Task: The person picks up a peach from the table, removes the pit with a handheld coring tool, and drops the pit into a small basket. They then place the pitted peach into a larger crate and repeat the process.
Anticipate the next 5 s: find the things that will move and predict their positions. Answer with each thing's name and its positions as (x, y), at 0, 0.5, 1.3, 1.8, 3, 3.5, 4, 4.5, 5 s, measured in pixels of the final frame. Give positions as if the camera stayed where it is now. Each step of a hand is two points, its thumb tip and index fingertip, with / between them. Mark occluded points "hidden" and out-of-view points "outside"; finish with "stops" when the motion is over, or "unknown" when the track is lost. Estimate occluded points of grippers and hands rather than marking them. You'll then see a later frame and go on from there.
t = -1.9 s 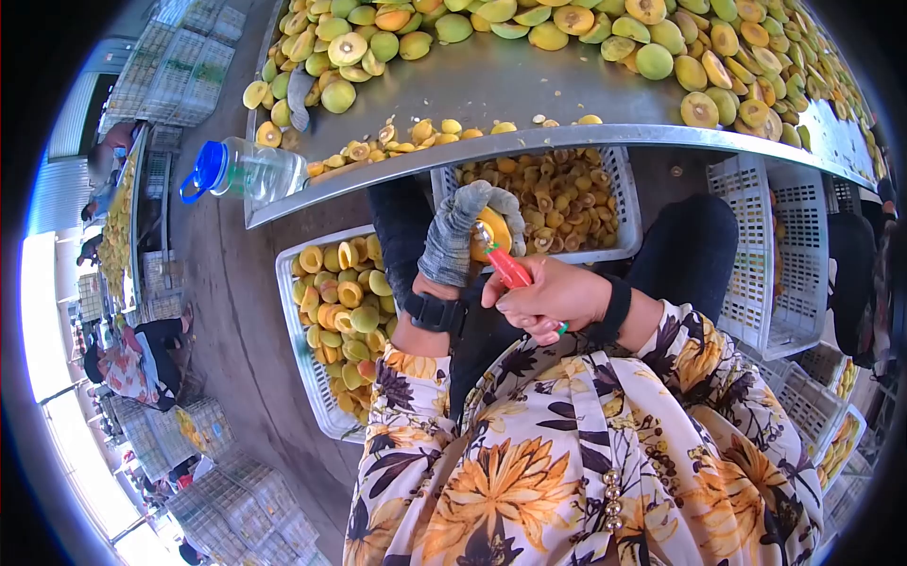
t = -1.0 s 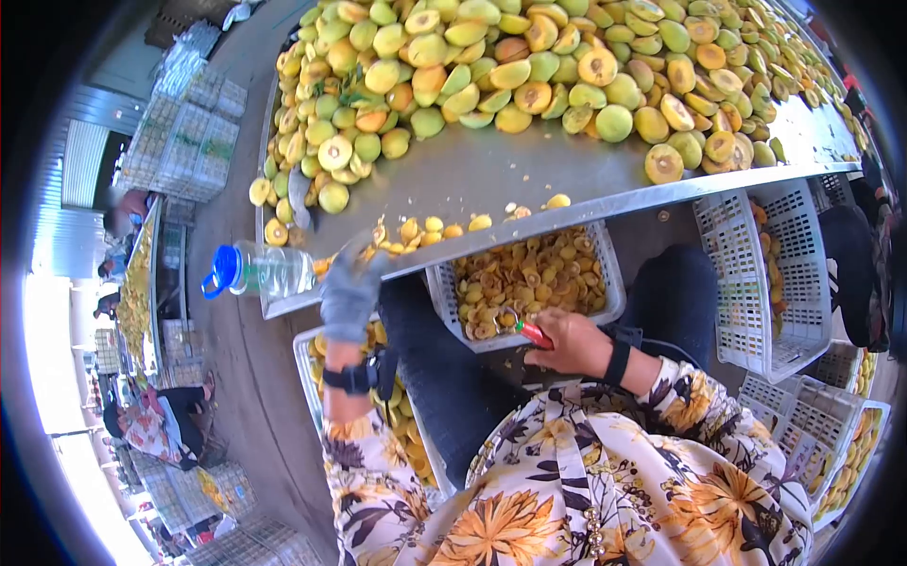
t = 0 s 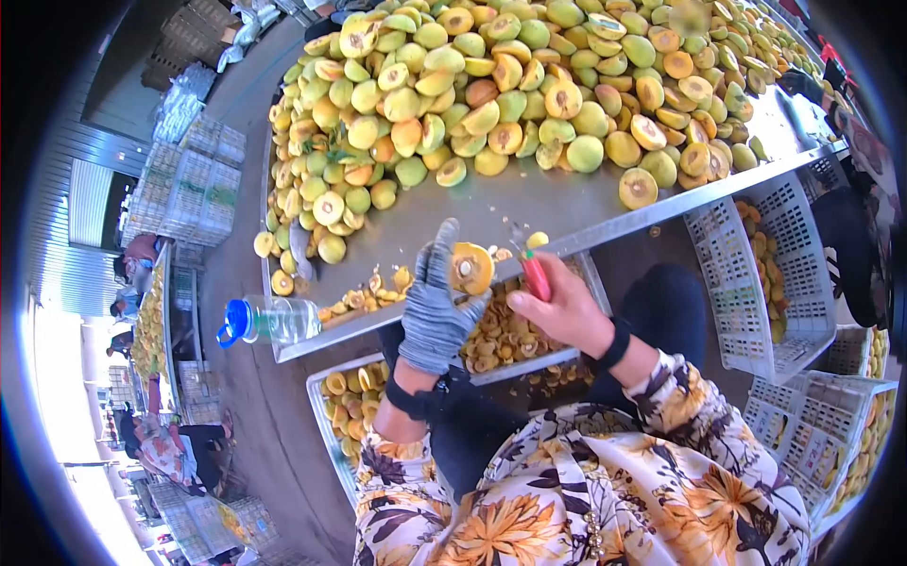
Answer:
red-handled coring tool: (534, 273) (491, 318) (497, 367) (504, 361) (489, 375) (483, 379) (476, 380) (495, 346) (500, 356)
yellow peach half: (469, 267) (458, 334) (473, 342) (486, 333) (462, 354) (456, 350) (450, 354) (467, 355) (462, 360)
left hand: (486, 290)/(447, 227) (420, 322)/(446, 310) (453, 318)/(463, 312) (466, 327)/(475, 306) (453, 315)/(469, 312) (424, 323)/(456, 319) (415, 328)/(445, 323) (434, 340)/(452, 321) (438, 348)/(450, 336)
right hand: (510, 297)/(523, 260) (473, 340)/(486, 316) (500, 384)/(502, 369) (504, 382)/(508, 365) (486, 396)/(489, 383) (473, 402)/(477, 388) (479, 400)/(476, 382) (472, 364)/(482, 352) (493, 376)/(498, 348)

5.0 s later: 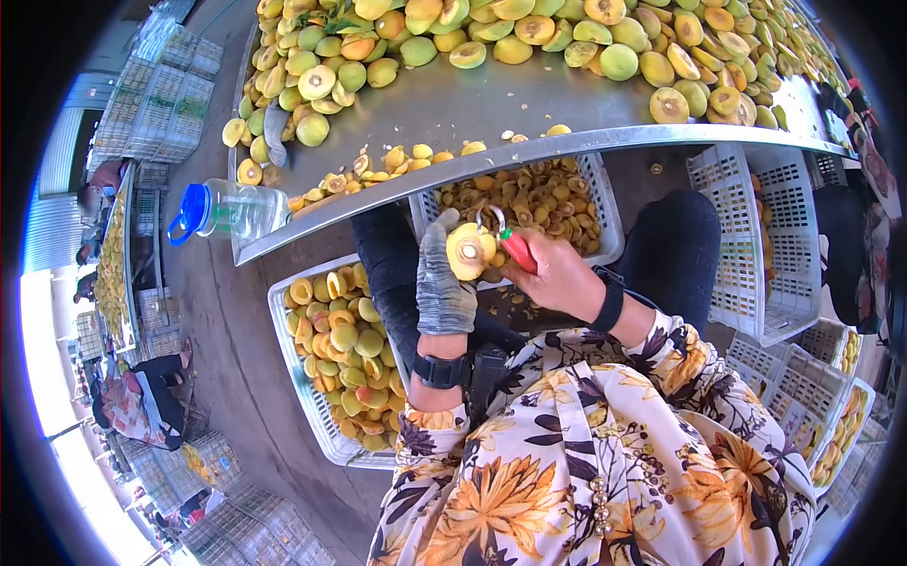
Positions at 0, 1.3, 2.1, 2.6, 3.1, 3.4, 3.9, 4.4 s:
red-handled coring tool: (516, 249) (502, 287) (497, 293) (491, 286) (492, 302) (481, 312) (513, 254) (528, 253)
yellow peach half: (471, 249) (476, 262) (471, 267) (454, 259) (469, 260) (461, 277) (424, 267) hidden
left hand: (443, 231)/(458, 219) (478, 205)/(499, 236) (477, 223)/(485, 230) (431, 216)/(461, 218) (460, 232)/(466, 225) (450, 230)/(481, 245) (382, 239)/(426, 238) (325, 301)/(322, 292)
right hand: (505, 273)/(514, 241) (504, 304)/(504, 290) (503, 319)/(502, 309) (491, 329)/(486, 321) (490, 345)/(484, 335) (480, 348)/(475, 342) (502, 292)/(489, 280) (518, 286)/(530, 246)

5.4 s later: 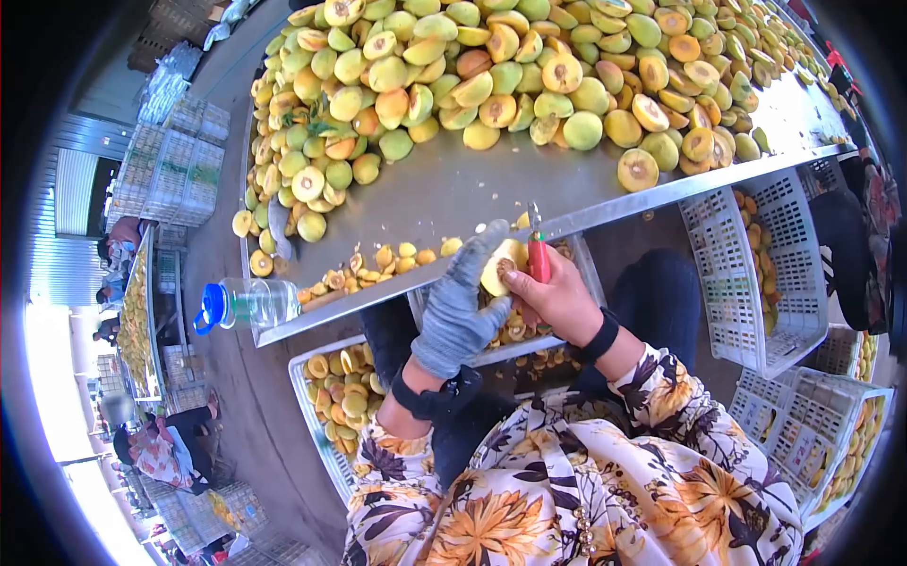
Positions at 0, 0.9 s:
red-handled coring tool: (539, 256) (498, 338)
yellow-green peach half: (502, 267) (481, 298)
left hand: (509, 298)/(495, 232) (449, 301)/(459, 279)
right hand: (507, 276)/(513, 265) (489, 358)/(501, 346)

